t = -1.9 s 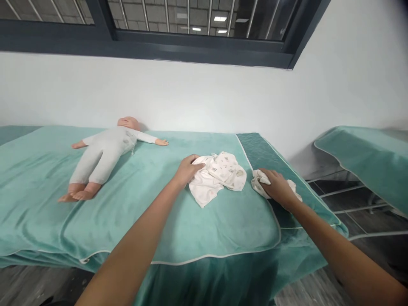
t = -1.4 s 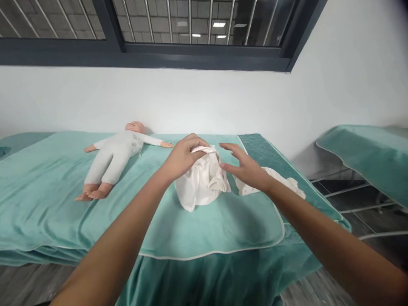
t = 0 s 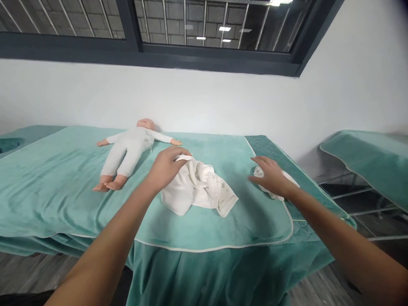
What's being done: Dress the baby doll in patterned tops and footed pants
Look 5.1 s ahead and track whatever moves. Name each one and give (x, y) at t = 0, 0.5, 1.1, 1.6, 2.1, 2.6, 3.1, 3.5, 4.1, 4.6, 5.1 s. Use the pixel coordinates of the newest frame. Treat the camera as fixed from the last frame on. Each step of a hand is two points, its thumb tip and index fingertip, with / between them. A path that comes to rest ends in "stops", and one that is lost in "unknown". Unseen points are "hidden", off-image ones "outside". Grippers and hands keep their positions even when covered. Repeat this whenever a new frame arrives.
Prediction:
white patterned baby top: (198, 185) (198, 185) (215, 174) (204, 177) (202, 176) (204, 175) (203, 169) stops
left hand: (187, 160)/(193, 159) (190, 149)/(196, 146) (184, 144)/(180, 147) (171, 162)/(162, 167) (189, 166)/(191, 161) (190, 164)/(186, 157) (188, 157)/(188, 146) (190, 154)/(186, 145) (189, 153)/(182, 146) (190, 154)/(183, 150) (194, 164)/(190, 157)
right hand: (250, 176)/(251, 160) (210, 152)/(217, 154) (236, 145)/(234, 144) (255, 156)/(249, 156) (217, 164)/(211, 157) (213, 162)/(218, 155) (212, 155)/(217, 149) (211, 156)/(217, 148) (211, 155)/(216, 148) (211, 154)/(216, 150) (209, 161)/(214, 155)

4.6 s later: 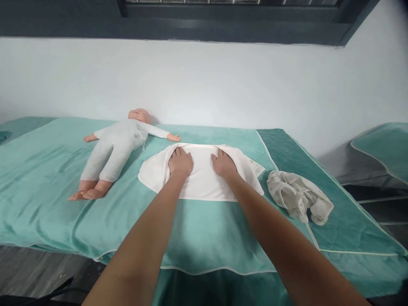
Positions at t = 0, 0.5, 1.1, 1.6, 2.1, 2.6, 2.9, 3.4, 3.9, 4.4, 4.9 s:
white patterned baby top: (202, 173) (202, 173) (194, 174) (210, 172) (211, 170) (212, 171) (213, 172) (216, 174) (218, 173) (200, 176) (199, 177)
left hand: (188, 154)/(181, 148) (192, 168)/(187, 158) (156, 187)/(156, 182) (181, 199)/(186, 191) (139, 167)/(146, 155) (157, 167)/(158, 170) (167, 168)/(169, 171) (187, 167)/(182, 165) (190, 174)/(186, 167) (202, 195)/(205, 185) (201, 192)/(201, 194)
right hand: (214, 154)/(220, 149) (211, 163)/(218, 155) (199, 176)/(201, 163) (186, 175)/(184, 160) (187, 173)/(186, 156) (190, 173)/(188, 156) (192, 174)/(189, 155) (193, 170)/(191, 155) (196, 154)/(193, 153) (201, 158)/(197, 152) (198, 160)/(198, 159)

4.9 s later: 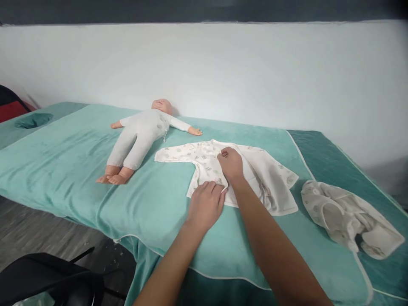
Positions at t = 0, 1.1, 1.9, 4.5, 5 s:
baby doll: (147, 128) (147, 128) (147, 128) (230, 167) (228, 171)
white patterned baby top: (221, 174) (222, 177) (224, 169) (177, 173) (174, 172)
left hand: (224, 192)/(223, 193) (184, 181)/(189, 176) (270, 189)/(265, 175) (205, 162)/(208, 165) (196, 156)/(196, 154)
right hand: (221, 156)/(220, 155) (220, 157)/(216, 154) (280, 163)/(286, 168) (217, 130)/(220, 122) (196, 146)/(195, 141)

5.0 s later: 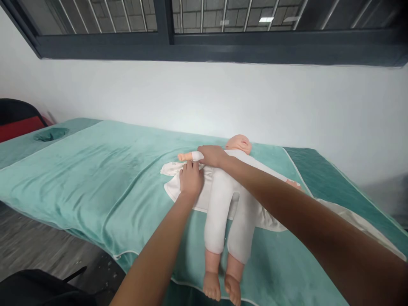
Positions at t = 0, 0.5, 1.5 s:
baby doll: (229, 185) (237, 190) (238, 181)
white patterned baby top: (178, 185) (200, 192) (201, 189)
left hand: (200, 170)/(199, 168) (187, 164)/(186, 165) (190, 164)/(190, 165)
right hand: (200, 161)/(199, 156) (200, 165)/(202, 161) (264, 163)/(262, 163)

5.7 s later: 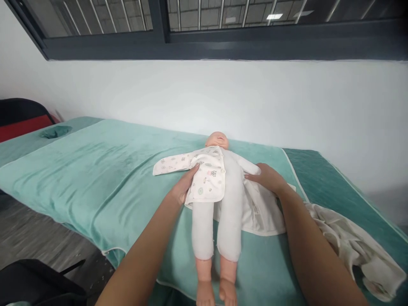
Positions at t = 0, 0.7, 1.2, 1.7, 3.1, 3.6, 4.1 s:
baby doll: (220, 183) (222, 171) (219, 171) (222, 170) (213, 162) (215, 170) (215, 170)
white patterned baby top: (207, 177) (210, 168) (206, 168) (251, 186) (271, 164) (241, 160) (216, 164)
left hand: (201, 165)/(211, 168) (205, 157)/(211, 158) (196, 164)/(192, 161) (243, 142)/(240, 139) (241, 161)/(242, 157) (227, 141)/(232, 141) (192, 170)/(194, 166)

